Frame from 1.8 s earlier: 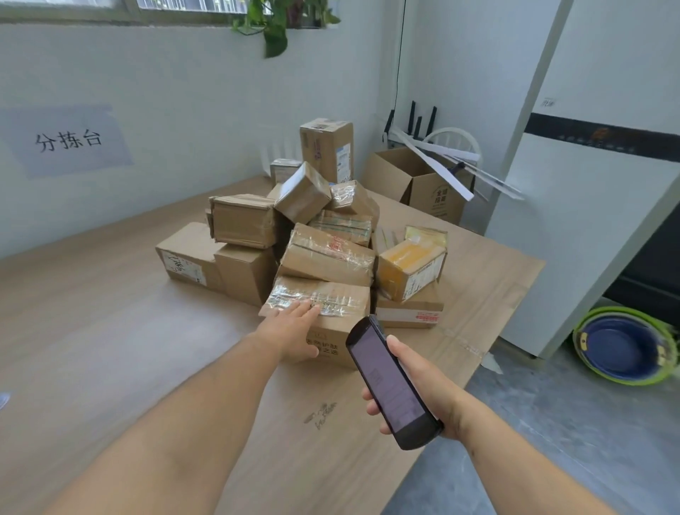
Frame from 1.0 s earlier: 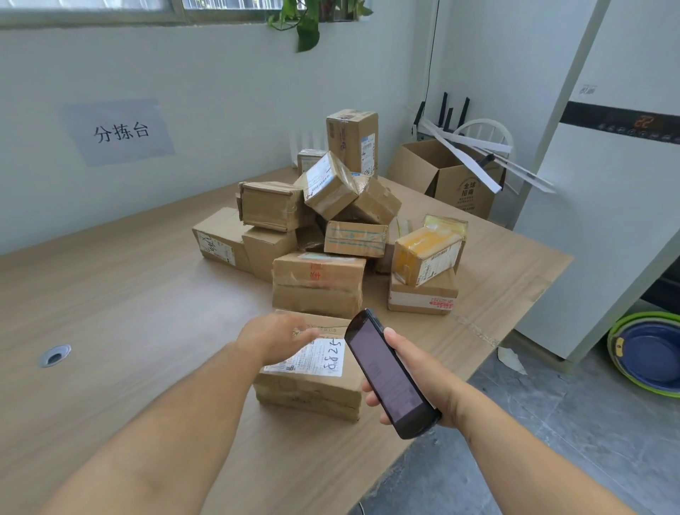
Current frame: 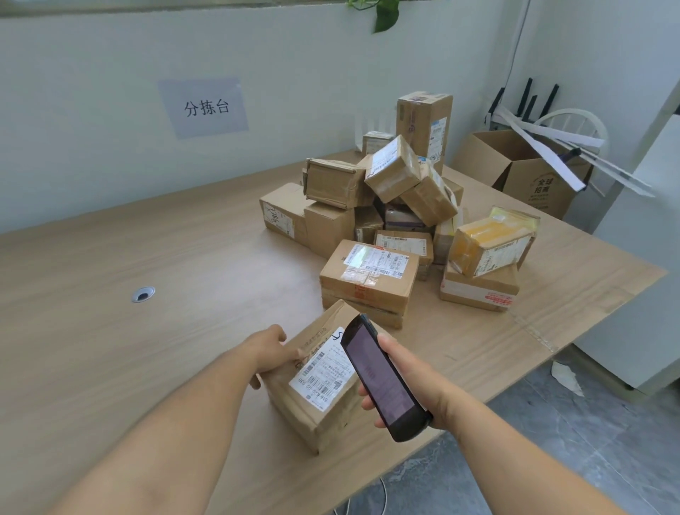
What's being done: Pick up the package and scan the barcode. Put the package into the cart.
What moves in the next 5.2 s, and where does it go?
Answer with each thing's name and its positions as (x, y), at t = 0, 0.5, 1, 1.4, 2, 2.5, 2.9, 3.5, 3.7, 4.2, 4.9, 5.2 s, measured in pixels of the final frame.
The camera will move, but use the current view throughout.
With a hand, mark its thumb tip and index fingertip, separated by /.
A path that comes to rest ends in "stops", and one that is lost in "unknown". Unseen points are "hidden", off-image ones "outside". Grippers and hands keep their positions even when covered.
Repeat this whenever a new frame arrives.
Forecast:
black handheld barcode scanner: (384, 378) (342, 391) (378, 401) (375, 448) outside outside outside hidden hidden hidden outside outside
cardboard box with handwritten number on label: (317, 377) (301, 353) (305, 361) (267, 328) (181, 403) outside hidden hidden hidden hidden hidden hidden
left hand: (301, 352)/(284, 349) (285, 327)/(272, 332) (311, 360)/(290, 323) (272, 336)/(250, 281) (181, 413)/(155, 338) outside unknown
right hand: (374, 336)/(356, 383) (330, 353)/(318, 385) (366, 359)/(350, 403) (344, 411)/(345, 459) (266, 510)/outside outside unknown

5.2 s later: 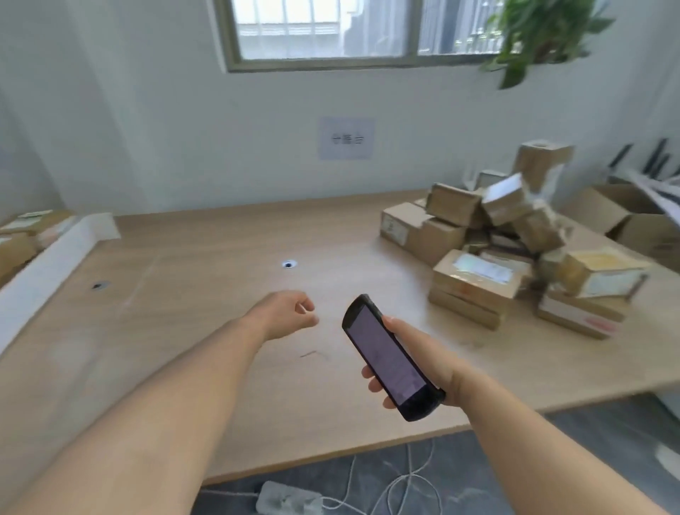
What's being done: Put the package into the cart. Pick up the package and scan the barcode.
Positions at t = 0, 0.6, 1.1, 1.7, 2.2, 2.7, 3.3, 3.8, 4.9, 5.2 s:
black handheld barcode scanner: (391, 358) (530, 328) (539, 306) (528, 322) (531, 332) (532, 331) (534, 337) (529, 352) (382, 360) (179, 439)
cardboard box with red-printed tape: (475, 287) (475, 287) (473, 284) (463, 290) (454, 305) (455, 305) (459, 295) (442, 285) (272, 323) outside
left hand: (316, 319)/(312, 313) (454, 285)/(453, 267) (462, 284)/(470, 270) (458, 306)/(455, 301) (446, 304)/(469, 265) (438, 302)/(466, 262) (455, 285)/(453, 258) (441, 275)/(435, 245) (253, 331)/(231, 283) outside
right hand: (380, 320)/(365, 356) (528, 291)/(500, 322) (539, 277)/(513, 303) (527, 291)/(501, 319) (529, 298)/(502, 330) (529, 296)/(503, 329) (528, 302)/(506, 335) (516, 317)/(500, 354) (355, 326)/(348, 365) (147, 396)/(152, 450)

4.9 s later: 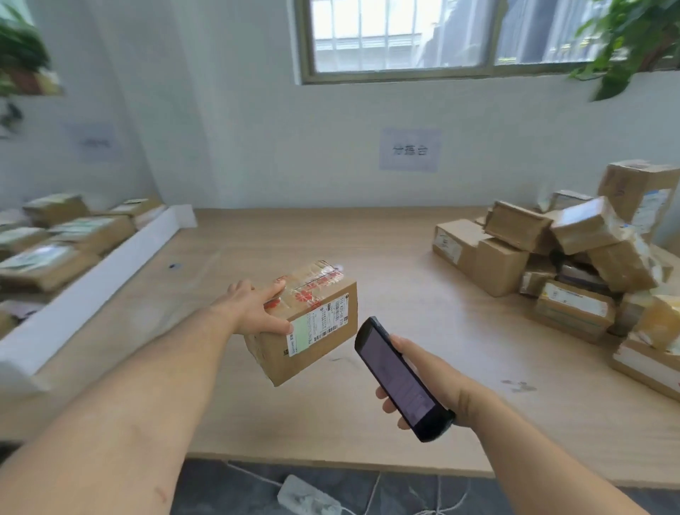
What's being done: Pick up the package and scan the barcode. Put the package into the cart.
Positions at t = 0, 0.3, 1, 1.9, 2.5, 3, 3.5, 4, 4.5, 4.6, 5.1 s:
black handheld barcode scanner: (403, 379) (202, 412) outside outside outside outside outside outside outside outside (65, 444)
cardboard box with red-printed tape: (303, 322) (53, 378) hidden hidden hidden outside outside outside hidden hidden hidden
left hand: (283, 327)/(272, 278) (65, 383)/(53, 319) unknown
right hand: (378, 339)/(368, 378) (182, 368)/(179, 416) outside outside outside outside outside outside outside outside (14, 401)/(47, 452)

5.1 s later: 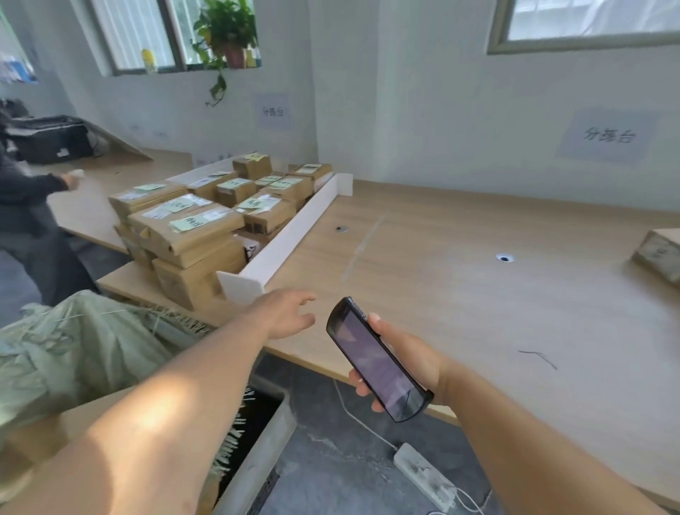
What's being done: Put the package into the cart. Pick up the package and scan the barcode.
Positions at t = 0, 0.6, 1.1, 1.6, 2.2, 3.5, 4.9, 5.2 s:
black handheld barcode scanner: (378, 359) outside outside outside outside outside outside outside
small cardboard box with green-printed tape: hidden outside outside outside outside outside (661, 285) (576, 278)
left hand: (316, 316)/(315, 294) (587, 321)/(578, 299) outside outside outside outside (658, 281)/(646, 252) (583, 282)/(560, 255)
right hand: (360, 315)/(349, 360) outside/(660, 386) outside outside outside outside outside outside/(659, 334)

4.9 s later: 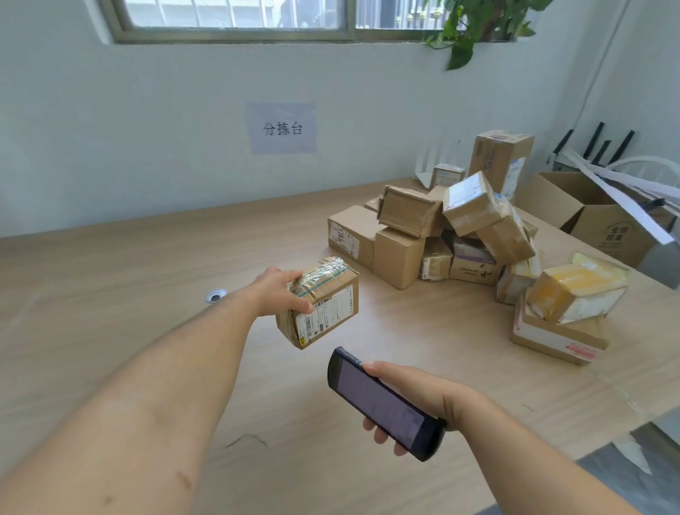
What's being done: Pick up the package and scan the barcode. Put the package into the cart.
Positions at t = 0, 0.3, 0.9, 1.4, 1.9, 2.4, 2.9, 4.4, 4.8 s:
black handheld barcode scanner: (385, 404) (327, 392) outside hidden hidden hidden hidden (434, 489) (546, 423)
small cardboard box with green-printed tape: (318, 303) (230, 341) outside hidden hidden hidden hidden hidden hidden
left hand: (307, 307)/(297, 271) (225, 360)/(206, 319) outside unknown
right hand: (357, 366)/(358, 402) (304, 357)/(304, 396) outside unknown

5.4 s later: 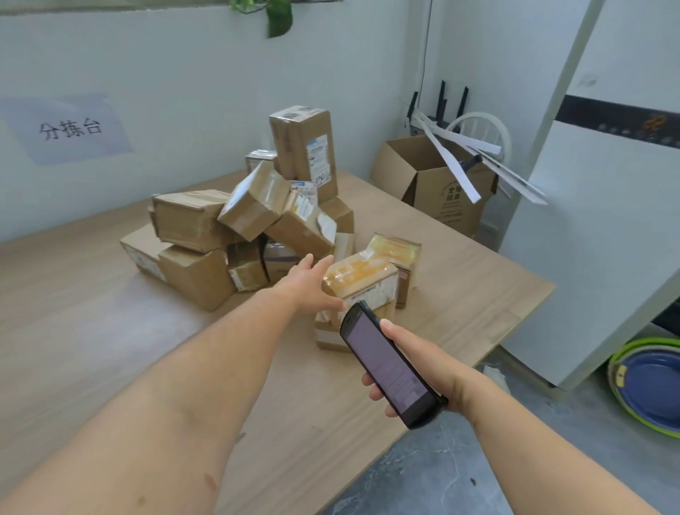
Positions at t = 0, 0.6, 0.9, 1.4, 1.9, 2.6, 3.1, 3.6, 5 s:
black handheld barcode scanner: (391, 365) (373, 377) (256, 437) outside outside outside hidden hidden hidden
small box with yellow tape: (359, 285) (309, 271) (127, 344) outside outside hidden hidden hidden hidden
left hand: (348, 301)/(331, 253) (297, 286)/(273, 253) (160, 334)/(142, 305) outside outside unknown
right hand: (376, 322)/(363, 360) (348, 339)/(340, 378) (225, 400)/(231, 445) outside outside outside unknown

